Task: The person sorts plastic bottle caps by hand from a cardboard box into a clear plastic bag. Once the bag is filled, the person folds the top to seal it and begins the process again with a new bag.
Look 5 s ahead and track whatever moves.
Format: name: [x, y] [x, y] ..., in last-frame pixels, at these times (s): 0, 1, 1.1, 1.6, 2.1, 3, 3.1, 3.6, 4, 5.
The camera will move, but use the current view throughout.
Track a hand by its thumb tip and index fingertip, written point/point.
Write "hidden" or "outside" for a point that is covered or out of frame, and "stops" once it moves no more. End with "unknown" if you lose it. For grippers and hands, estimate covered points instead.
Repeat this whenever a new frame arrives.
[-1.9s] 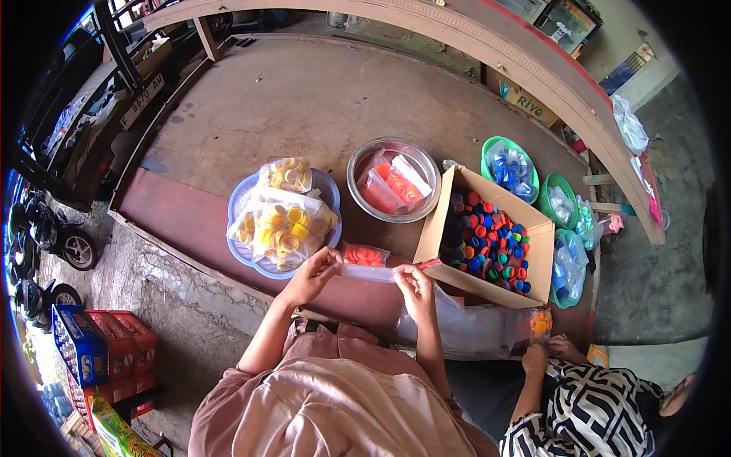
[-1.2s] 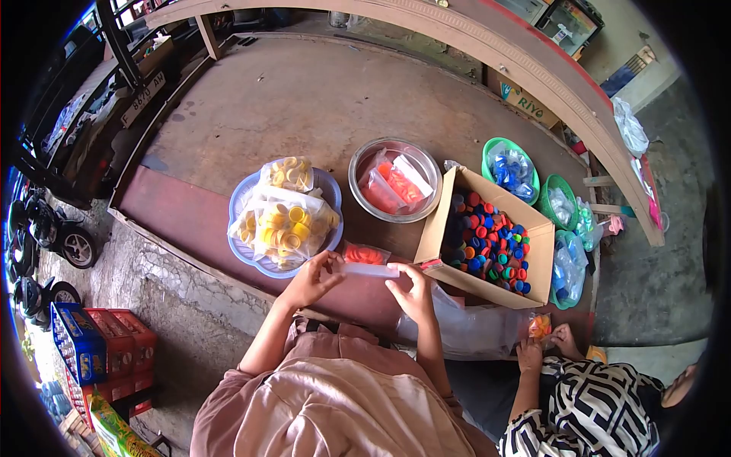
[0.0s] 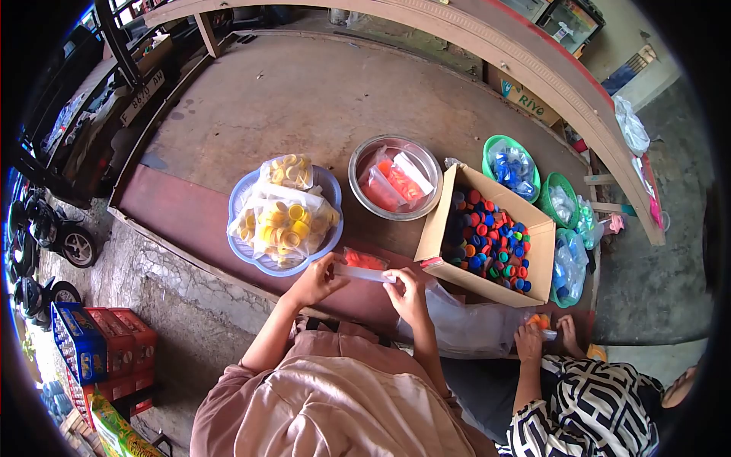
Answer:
clear plastic bag filled with red caps: [364, 265] [366, 284] [365, 293] [360, 305] [349, 331] [395, 174] [393, 176] [388, 182] [388, 182] hidden
clear plastic bag: hidden hidden hidden hidden hidden hidden hidden hidden [435, 310] [376, 283]
left hand: [343, 276]/[343, 266] [341, 283]/[340, 276] [341, 285]/[339, 277] [340, 291]/[341, 287] [336, 329]/[338, 317] [335, 280]/[338, 270] [329, 279]/[331, 271] [351, 302]/[353, 289] [359, 323]/[361, 307] [362, 304]/[354, 288]
right hand: [385, 283]/[387, 275] [392, 290]/[391, 280] [392, 292]/[390, 282] [384, 300]/[382, 295] [366, 334]/[368, 325] [408, 185]/[417, 171] [408, 186]/[415, 169] [400, 296]/[406, 290] [423, 317]/[433, 311] [367, 295]/[386, 302]

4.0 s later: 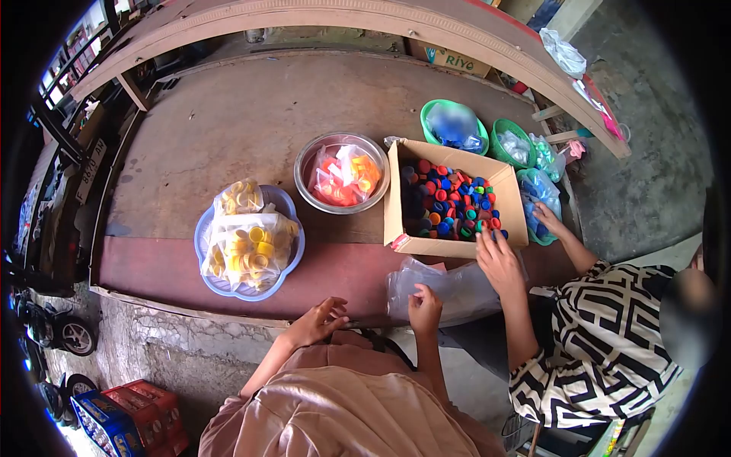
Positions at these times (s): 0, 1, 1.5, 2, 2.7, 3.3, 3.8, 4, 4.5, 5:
clear plastic bag: [418, 286] [347, 277] [335, 259] [346, 259] [350, 282] [358, 298] [352, 286] [357, 276] [336, 245] [348, 245]
left hand: [346, 320]/[344, 304] [339, 300]/[325, 288] [318, 271]/[323, 270] [334, 275]/[332, 264] [329, 273]/[344, 276] [328, 280]/[354, 283] [336, 282]/[349, 269] [343, 289]/[335, 261] [315, 279]/[307, 264] [332, 278]/[320, 262]
right hand: [408, 296]/[416, 286] [340, 291]/[359, 292] [353, 285]/[353, 278] [349, 276]/[346, 279] [367, 258]/[353, 268] [365, 260]/[347, 274] [375, 249]/[370, 266] [372, 253]/[352, 274] [350, 282]/[374, 241] [351, 275]/[352, 248]

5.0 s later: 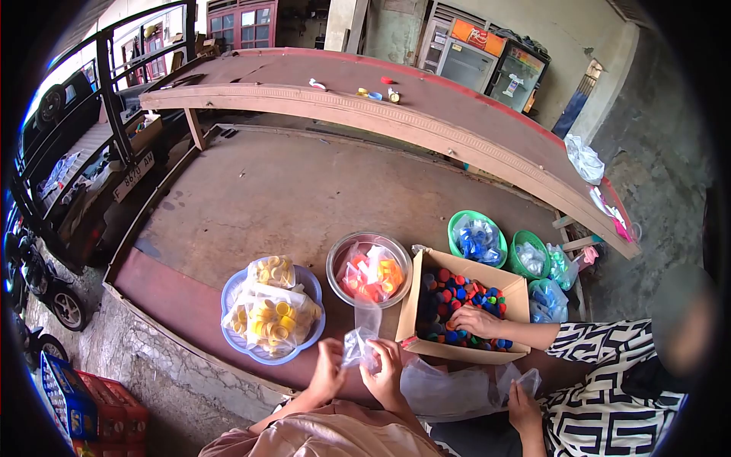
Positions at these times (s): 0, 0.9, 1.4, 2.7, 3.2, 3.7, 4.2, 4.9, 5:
clear plastic bag: [363, 337] [362, 340] [365, 341] [354, 377] [370, 378] [365, 358] stops
left hand: [344, 362]/[336, 346] [349, 365]/[348, 353] [349, 371]/[354, 355] [359, 393]/[385, 360] [368, 394]/[383, 353] [365, 377]/[365, 334] stops
right hand: [362, 363]/[368, 341] [362, 362]/[360, 347] [390, 353]/[391, 340] [365, 392]/[368, 375] [371, 385]/[370, 370] [440, 332]/[447, 323] [443, 334]/[452, 331] [436, 333]/[437, 325] [439, 323]/[442, 320]

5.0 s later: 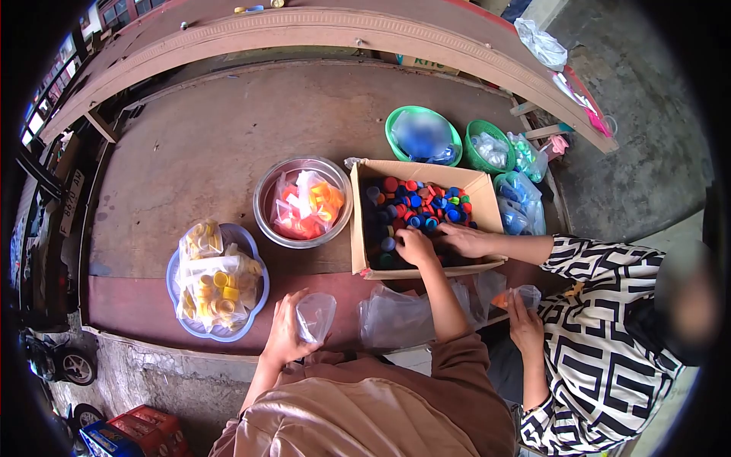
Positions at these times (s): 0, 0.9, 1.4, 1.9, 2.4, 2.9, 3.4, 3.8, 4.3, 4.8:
red bottle cap: hidden hidden hidden [411, 233] [322, 310] stops
left hand: [325, 337]/[304, 291] [323, 333]/[303, 289] [322, 336]/[304, 290] [323, 334]/[300, 291] [334, 324]/[315, 279] [330, 323]/[309, 280] stops
right hand: [396, 242]/[399, 238] [394, 245]/[391, 219] [398, 239]/[391, 222] [408, 240]/[414, 231] [380, 242]/[379, 239] [388, 230]/[390, 225] [403, 215]/[398, 213] [384, 230]/[381, 222] [397, 214]/[399, 197] [394, 232]/[394, 221]

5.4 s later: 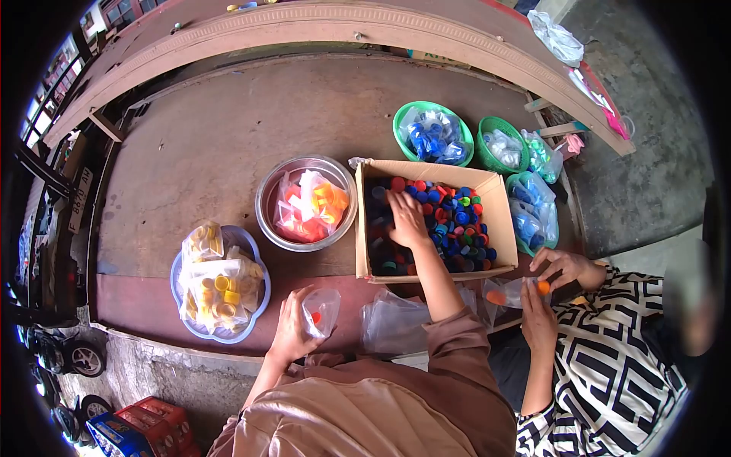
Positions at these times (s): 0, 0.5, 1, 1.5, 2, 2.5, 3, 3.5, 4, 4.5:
right hand: [390, 223]/[389, 191] [390, 221]/[395, 218] [393, 208]/[395, 194] [409, 210]/[406, 203] [370, 200]/[379, 181] [398, 215]/[397, 197] [396, 207]/[396, 183] [389, 193]/[393, 178] [375, 216]/[391, 198] [434, 200]/[439, 193]

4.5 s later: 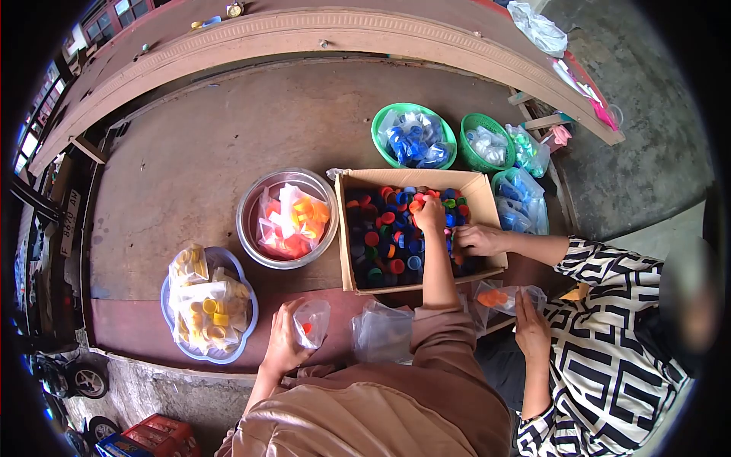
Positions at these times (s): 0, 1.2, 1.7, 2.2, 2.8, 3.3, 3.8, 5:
red bottle cap: hidden hidden hidden hidden hidden hidden [444, 190] [305, 310]
left hand: [316, 343]/[298, 301] [315, 341]/[301, 299] [312, 341]/[296, 298] [314, 339]/[296, 297] [314, 336]/[300, 295] [317, 332]/[299, 292] [314, 329]/[296, 285] [319, 327]/[293, 288]
right hand: [418, 205]/[423, 197] [412, 205]/[425, 196] [418, 210]/[425, 201] [428, 201]/[431, 193] [442, 195]/[446, 190] [440, 195]/[448, 194] [448, 185]/[441, 194] [429, 197]/[436, 192]

